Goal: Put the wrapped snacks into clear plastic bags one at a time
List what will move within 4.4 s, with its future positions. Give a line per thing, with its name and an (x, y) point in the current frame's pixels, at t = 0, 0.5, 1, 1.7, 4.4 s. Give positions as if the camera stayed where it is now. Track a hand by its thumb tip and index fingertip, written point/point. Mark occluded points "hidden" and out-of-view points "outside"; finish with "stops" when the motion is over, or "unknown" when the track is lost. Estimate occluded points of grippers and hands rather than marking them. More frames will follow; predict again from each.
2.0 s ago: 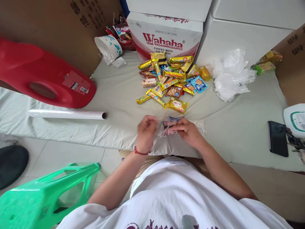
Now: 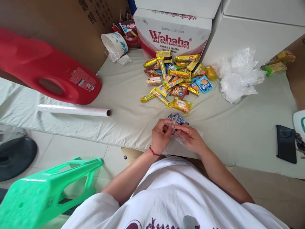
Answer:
blue snack packets in clear plastic: (177, 123) (176, 123) (188, 129) (183, 128) (280, 73)
white paper bowl with blue pattern: (115, 45) (115, 45) (115, 45) (115, 45) (173, 88)
crumpled wad of clear plastic: (113, 54) (113, 54) (113, 54) (113, 54) (172, 100)
left hand: (173, 125)/(171, 123) (177, 128)/(172, 120) (185, 136)/(190, 133) (192, 135)/(183, 125) (165, 106)/(170, 106)
right hand: (178, 131)/(171, 128) (191, 127)/(189, 127) (196, 134)/(195, 136) (197, 134)/(198, 135) unknown

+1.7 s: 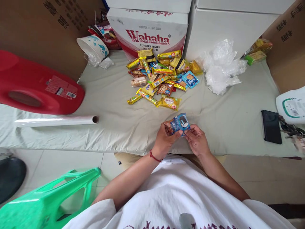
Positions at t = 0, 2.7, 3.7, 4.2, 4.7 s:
blue snack packets in clear plastic: (177, 125) (259, 62) stops
white paper bowl with blue pattern: (93, 48) (160, 93) (183, 124) (226, 120) (254, 128)
crumpled wad of clear plastic: (94, 58) (160, 101) (173, 86) (179, 79) hidden
left hand: (181, 130)/(172, 122) (150, 105)/(156, 104) (180, 129)/(184, 124) (184, 77)/(179, 66) (207, 64)/(194, 48)

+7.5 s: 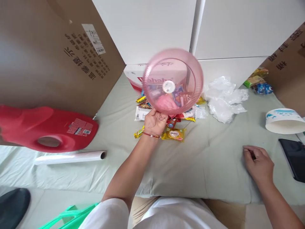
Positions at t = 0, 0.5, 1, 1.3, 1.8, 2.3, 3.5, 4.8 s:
white paper bowl with blue pattern: (285, 121) (285, 121) (297, 116) (233, 160) (273, 125) hidden (266, 96) (266, 96)
translucent pink plastic bowl: (173, 81) (245, 166) (232, 163) (239, 154) (276, 134) hidden (264, 98) (264, 98)
clear plastic sheet: hidden hidden hidden hidden hidden hidden (184, 150) (174, 155)
left hand: (158, 106)/(157, 106) (208, 165)/(204, 159) (210, 176)/(215, 178) (211, 172)/(217, 160) (161, 171)/(163, 167) (159, 172)/(162, 169) (181, 152)/(181, 153) (174, 148)/(171, 150)
right hand: (246, 150)/(243, 149) (278, 141)/(276, 139) (295, 120)/(292, 118) (245, 192)/(242, 170) (282, 158)/(278, 155) unknown

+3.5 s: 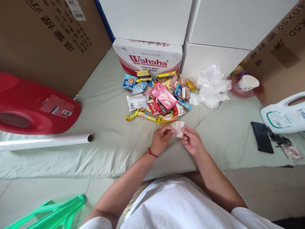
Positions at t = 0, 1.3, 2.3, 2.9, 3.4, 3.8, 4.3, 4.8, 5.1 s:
clear plastic sheet: (178, 129) (168, 134) (170, 134) (170, 135) (177, 133) (179, 129) (176, 128) (181, 120) (180, 123)
left hand: (176, 131)/(175, 133) (169, 126)/(165, 130) (165, 123)/(164, 127) (172, 128)/(172, 130) (175, 133)/(174, 130) (174, 131)/(171, 131) (165, 123)/(163, 128) stops
right hand: (181, 130)/(184, 133) (175, 133)/(174, 127) (173, 133)/(172, 134) (172, 131)/(172, 134) (181, 128)/(181, 133) (182, 124)/(184, 129) (188, 123)/(190, 127) (200, 137)/(203, 128) (195, 129)/(192, 131)

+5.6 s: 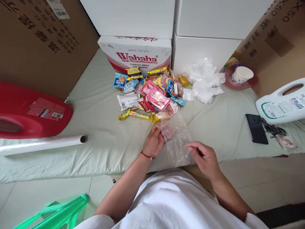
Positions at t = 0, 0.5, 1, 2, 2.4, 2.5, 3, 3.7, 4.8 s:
clear plastic sheet: (176, 140) (178, 133) (176, 139) (175, 151) (177, 148) (177, 145) (176, 145) (183, 143) (180, 147)
left hand: (163, 126)/(160, 130) (161, 126)/(162, 128) (159, 130)/(157, 134) (149, 159)/(148, 152) (165, 138)/(166, 138) (159, 133)/(160, 136) (152, 133)/(152, 134) (170, 136)/(172, 126) (167, 132)/(164, 135)
right hand: (188, 151)/(184, 151) (169, 139)/(168, 142) (185, 135)/(187, 138) (185, 130)/(184, 132) (180, 130)/(179, 132) (185, 128)/(184, 130) (182, 135)/(178, 132) (178, 175)/(169, 158) (190, 130)/(186, 128)

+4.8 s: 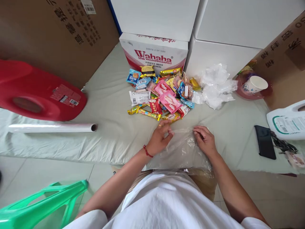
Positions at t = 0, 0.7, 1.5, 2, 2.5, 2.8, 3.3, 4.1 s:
pink snack packet: (171, 102) (171, 102) (172, 99) (182, 137) (183, 137) (184, 136) (184, 139) (184, 139)
pink snack packet: (162, 89) (162, 89) (162, 89) (162, 89) (162, 89) (162, 89) (158, 92) (182, 133)
left hand: (173, 132)/(171, 134) (164, 137)/(167, 136) (176, 140)/(179, 130) (173, 134)/(177, 127) (167, 136)/(172, 129) (168, 137)/(172, 129) (167, 137)/(171, 129) (164, 137)/(169, 131)
right hand: (196, 133)/(192, 131) (196, 132)/(192, 130) (174, 106)/(175, 98) (185, 132)/(183, 129) (180, 144)/(179, 129) (180, 145)/(179, 132) (166, 103)/(166, 93) (189, 152)/(184, 144)

